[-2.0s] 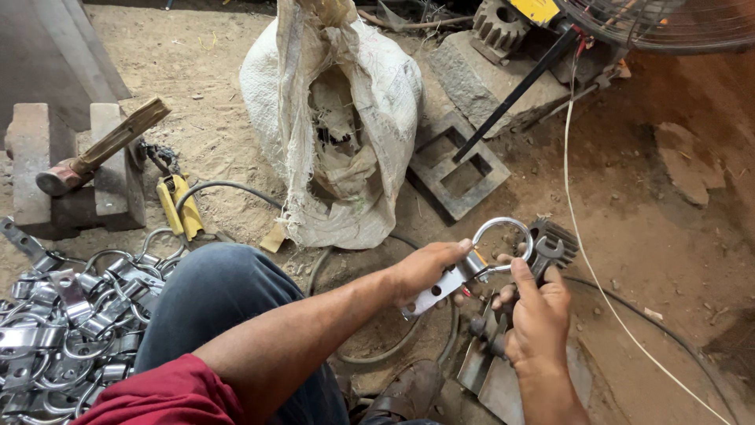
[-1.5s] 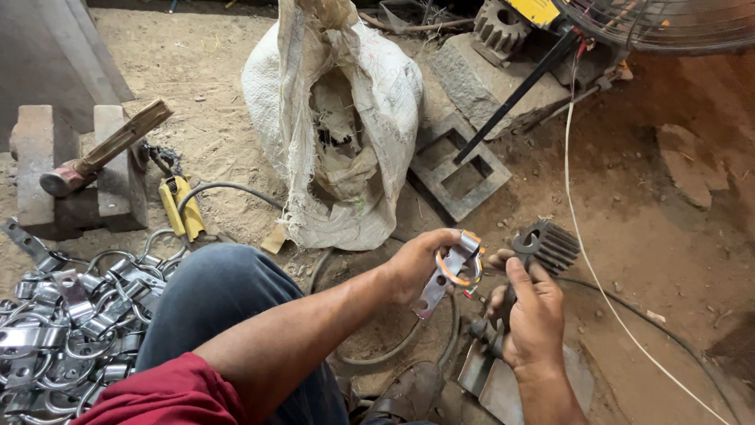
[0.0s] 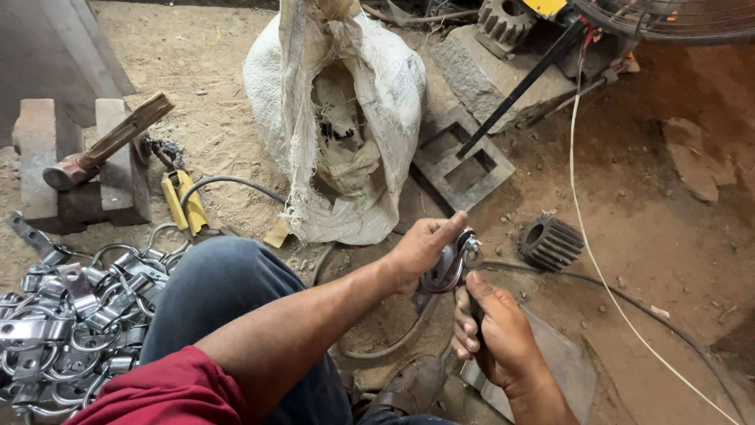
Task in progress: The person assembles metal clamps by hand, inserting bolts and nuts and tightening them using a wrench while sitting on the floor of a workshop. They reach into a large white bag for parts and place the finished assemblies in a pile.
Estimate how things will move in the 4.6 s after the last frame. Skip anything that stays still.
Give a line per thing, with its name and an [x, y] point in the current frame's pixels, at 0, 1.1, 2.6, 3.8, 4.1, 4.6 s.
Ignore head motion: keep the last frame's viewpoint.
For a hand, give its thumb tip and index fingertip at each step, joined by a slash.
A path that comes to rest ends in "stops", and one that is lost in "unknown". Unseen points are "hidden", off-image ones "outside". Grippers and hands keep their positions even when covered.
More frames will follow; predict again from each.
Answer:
chrome ring clamp with bracket: [451, 262] [450, 264] [447, 260] [453, 254] [474, 257] [459, 249]
open-ended steel wrench: [474, 290] [475, 286] [479, 286] [498, 279] [567, 273] [544, 272]
left hand: [461, 216]/[469, 247] [470, 228]/[469, 252] [457, 212]/[466, 242] [447, 205]/[471, 233] [475, 239]/[470, 271] [458, 216]/[464, 255]
right hand: [478, 273]/[464, 306] [482, 273]/[470, 305] [487, 266]/[471, 286] [501, 282]/[483, 284] [564, 271]/[548, 272] [544, 270]/[528, 273]

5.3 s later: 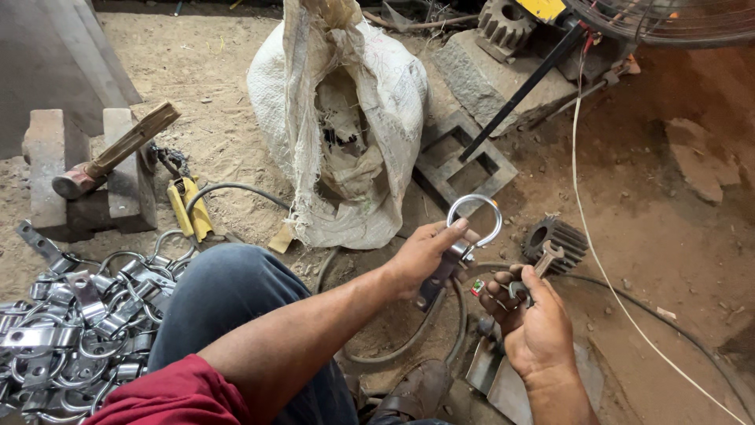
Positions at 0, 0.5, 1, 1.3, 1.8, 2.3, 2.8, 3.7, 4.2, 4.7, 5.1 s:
chrome ring clamp with bracket: [460, 246] [458, 246] [452, 243] [443, 244] [463, 260] [469, 283] [460, 264] [456, 260] stops
open-ended steel wrench: [536, 273] [531, 269] [529, 268] [582, 274] [542, 256] [544, 254] [539, 256] [540, 257] [536, 258] [537, 257] [515, 258]
left hand: [461, 221]/[474, 240] [448, 207]/[481, 241] [433, 204]/[465, 223] [417, 200]/[458, 231] [452, 217]/[487, 240] [457, 226]/[489, 265] [446, 211]/[486, 250] [448, 211]/[479, 247] [449, 211]/[480, 244] [451, 214]/[481, 238] [456, 213]/[473, 247]
right hand: [532, 270]/[517, 273] [529, 269]/[513, 272] [524, 268]/[509, 270] [528, 270]/[510, 266] [528, 261]/[512, 252] [531, 262]/[530, 251] [538, 267]/[529, 254] [539, 265]/[528, 255] [538, 267]/[526, 255] [535, 265]/[524, 255] [527, 262]/[511, 257]

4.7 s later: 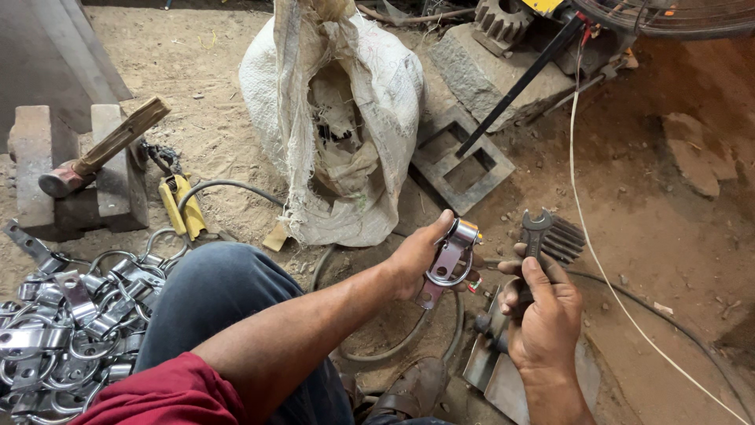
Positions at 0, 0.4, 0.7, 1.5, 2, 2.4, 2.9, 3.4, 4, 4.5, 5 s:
chrome ring clamp with bracket: [451, 257] [450, 254] [446, 253] [445, 251] [446, 251] [447, 251] [450, 249] [452, 250] [461, 244] [466, 259] [447, 243]
open-ended steel wrench: [532, 253] [511, 254] [490, 260] [478, 265] [472, 269] [471, 270] [470, 270] [483, 273] [488, 279] [567, 280] [507, 281]
left hand: [447, 211]/[477, 234] [451, 209]/[468, 243] [449, 203]/[465, 243] [459, 217]/[462, 244] [466, 226]/[460, 249] [468, 228]/[460, 247] [472, 234]/[459, 250] [454, 210]/[468, 239] [436, 207]/[477, 235] [482, 261]/[468, 274] [449, 207]/[461, 247]
right hand: [531, 261]/[519, 251] [522, 258]/[507, 253] [494, 265]/[492, 253] [477, 268]/[468, 260] [474, 267]/[455, 268] [472, 270]/[453, 277] [475, 272]/[452, 274] [466, 269]/[457, 264] [484, 269]/[478, 286] [573, 253]/[550, 268] [505, 266]/[488, 271]

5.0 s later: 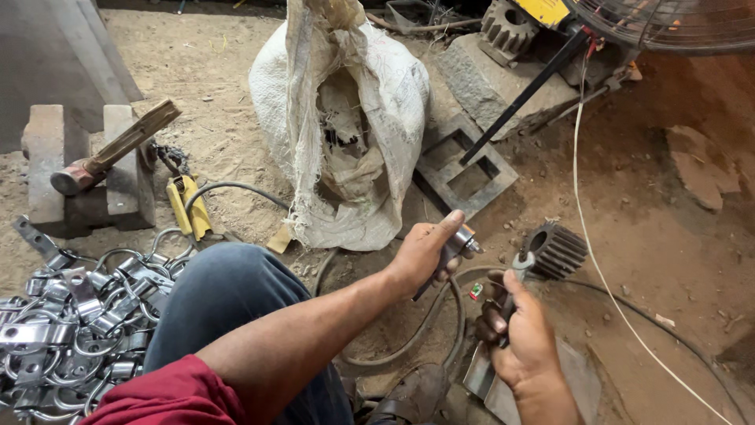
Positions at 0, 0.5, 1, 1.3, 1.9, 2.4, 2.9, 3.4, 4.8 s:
chrome ring clamp with bracket: [454, 250] [481, 267] [466, 269] [465, 271] [466, 270] stops
open-ended steel wrench: [513, 289] [535, 282] [521, 272] [518, 273] [525, 270] stops
left hand: [456, 214]/[467, 255] [484, 248]/[480, 285] [479, 248]/[479, 279] [478, 249]/[478, 277] [480, 249]/[476, 278] [479, 244]/[464, 290] [479, 244]/[466, 286] [479, 244]/[470, 284] [478, 245]/[476, 277]
right hand: [512, 274]/[495, 279] [521, 272]/[518, 274] [494, 277]/[497, 270] [491, 277]/[494, 271] [501, 274]/[505, 269] [521, 269]/[509, 277] [518, 270]/[507, 272] stops

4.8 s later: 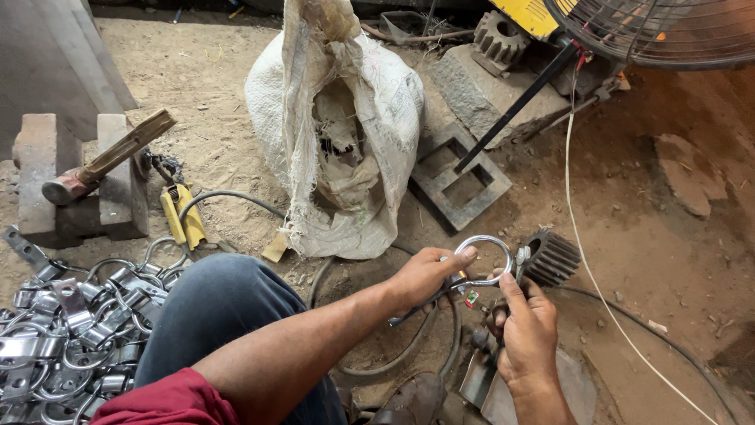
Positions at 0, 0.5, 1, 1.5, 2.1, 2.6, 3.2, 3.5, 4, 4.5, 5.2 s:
chrome ring clamp with bracket: [466, 274] [466, 273] [466, 275] [462, 274] [447, 257] [448, 258] [449, 259] [451, 256] [443, 262] [441, 269] [429, 264]
open-ended steel wrench: [518, 279] [518, 278] [519, 280] [515, 281] [470, 284] [470, 284] [463, 285] [470, 288] [464, 293] [463, 295] [437, 300]
left hand: [472, 251]/[470, 282] [472, 251]/[470, 283] [469, 249]/[475, 270] [462, 243]/[465, 273] [440, 221]/[453, 246] [444, 223]/[454, 252] [445, 224]/[458, 246] [450, 228]/[464, 243] [450, 229]/[452, 252] [446, 233]/[456, 237] [426, 209]/[434, 244]
right hand: [507, 277]/[498, 277] [508, 277]/[499, 277] [509, 277]/[500, 277] [506, 277]/[497, 274] [465, 285]/[471, 275] [459, 287]/[469, 279] [453, 287]/[455, 283] [460, 285]/[468, 276] [456, 298]/[462, 287] [452, 300]/[455, 290] [427, 304]/[437, 319]

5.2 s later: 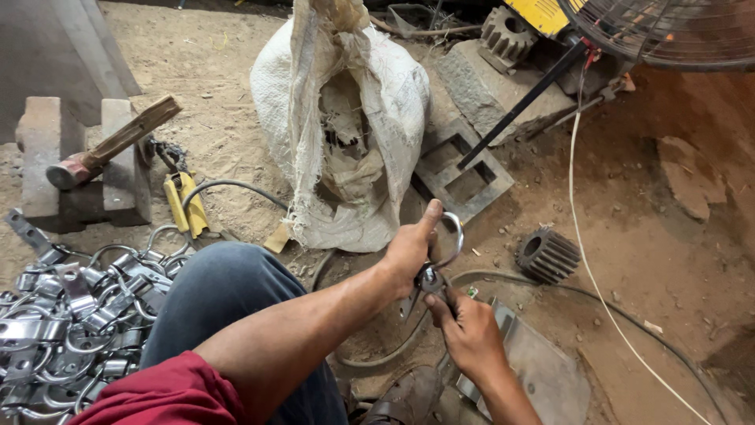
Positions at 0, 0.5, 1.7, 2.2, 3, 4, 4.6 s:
chrome ring clamp with bracket: [434, 260] [437, 243] [433, 261] [435, 261] [446, 257] [447, 272] [435, 245]
open-ended steel wrench: [441, 295] [427, 287] [448, 296] [514, 288] [627, 344] [483, 265] [458, 281]
left hand: [433, 204]/[440, 240] [418, 191]/[427, 229] [432, 203]/[434, 241] [438, 209]/[437, 247] [449, 220]/[436, 261] [455, 235]/[439, 266] [424, 201]/[437, 230]
right hand: [431, 299]/[440, 314] [419, 298]/[410, 320] [432, 297]/[449, 303] [495, 289]/[494, 280] [613, 318]/[596, 302] [483, 296]/[488, 255] [461, 298]/[463, 275]

